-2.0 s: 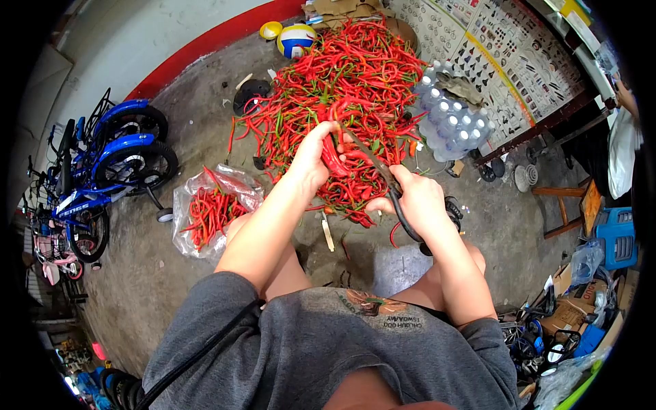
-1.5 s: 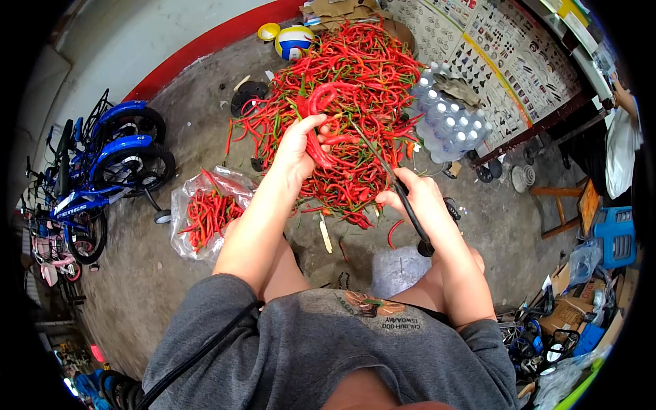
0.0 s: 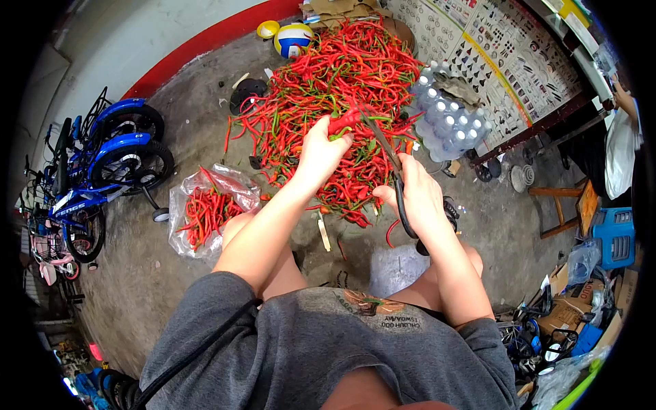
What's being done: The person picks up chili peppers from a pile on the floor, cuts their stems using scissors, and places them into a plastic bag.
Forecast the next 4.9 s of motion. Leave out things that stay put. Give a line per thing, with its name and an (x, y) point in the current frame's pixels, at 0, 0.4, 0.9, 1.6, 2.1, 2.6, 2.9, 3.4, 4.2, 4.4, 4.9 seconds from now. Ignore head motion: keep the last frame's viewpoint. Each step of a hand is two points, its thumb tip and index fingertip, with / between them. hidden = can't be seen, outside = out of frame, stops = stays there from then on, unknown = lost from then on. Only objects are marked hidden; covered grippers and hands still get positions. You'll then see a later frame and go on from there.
black-handled scissors: (395, 167) (401, 173) (393, 171) (399, 174) (390, 179) (385, 183) (396, 177) (399, 170) (401, 154) (438, 142) (433, 138)
bunch of red chili peppers: (340, 123) (341, 124) (338, 133) (335, 116) (334, 112) (337, 114) (324, 116) (283, 105) (342, 132) (353, 132) (379, 147)
left hand: (348, 136)/(346, 124) (348, 134)/(339, 124) (343, 150)/(336, 133) (354, 139)/(348, 116) (345, 141)/(333, 118) (343, 141)/(332, 120) (337, 124)/(327, 110) (279, 102)/(287, 97) (337, 116)/(347, 118) (351, 121)/(362, 123) (384, 160)/(385, 150)
right hand: (371, 195)/(404, 157) (377, 191)/(407, 166) (371, 199)/(401, 158) (379, 207)/(405, 165) (373, 210)/(396, 172) (368, 209)/(397, 185) (375, 202)/(396, 177) (385, 190)/(395, 169) (381, 173)/(395, 155) (411, 148)/(423, 136) (411, 141)/(418, 130)

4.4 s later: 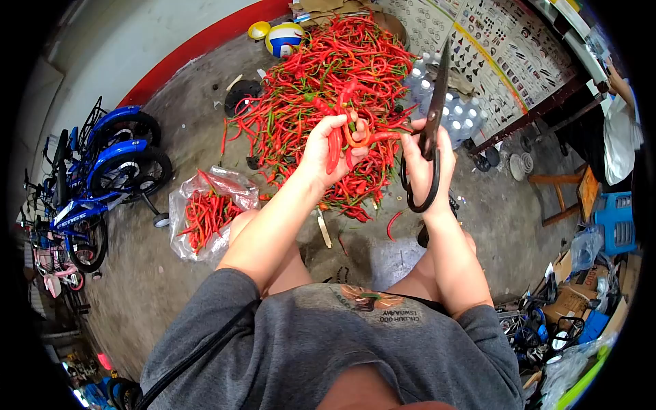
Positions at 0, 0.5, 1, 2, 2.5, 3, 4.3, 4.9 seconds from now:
black-handled scissors: (430, 131) (425, 128) (440, 122) (399, 164) (399, 166) (423, 131) (405, 140) (398, 150)
bunch of red chili peppers: (344, 125) (371, 140) (350, 136) (331, 104) (333, 104) (363, 144) (369, 152) (366, 166)
left hand: (342, 114)/(353, 116) (377, 151)/(378, 142) (359, 134)/(359, 132) (346, 117)/(343, 108) (346, 119)/(342, 109) (365, 163)/(368, 153) (372, 153)/(379, 149) (380, 148)/(389, 152)
right hand: (403, 138)/(415, 126) (403, 131)/(410, 120) (411, 128)/(424, 111) (376, 186)/(399, 155) (378, 184)/(401, 166) (391, 153)/(414, 118) (386, 148)/(395, 137) (378, 162)/(393, 149)

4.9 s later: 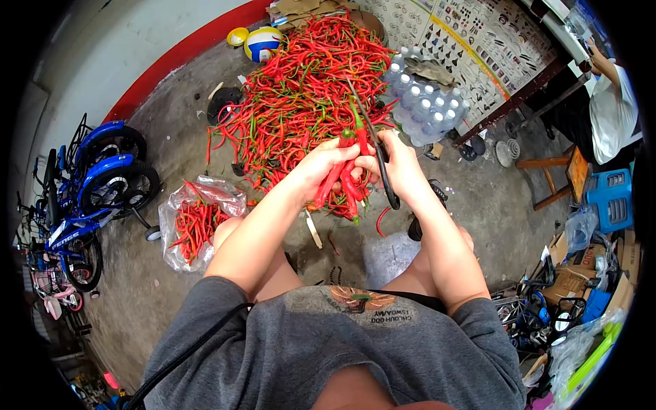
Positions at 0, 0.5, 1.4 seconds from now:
bunch of red chili peppers: (346, 164) (313, 131) (314, 119)
left hand: (359, 144)/(369, 148) (318, 116)/(322, 118) (315, 124)/(320, 118)
right hand: (358, 159)/(373, 144) (361, 170)/(385, 133) (363, 172)/(383, 151)

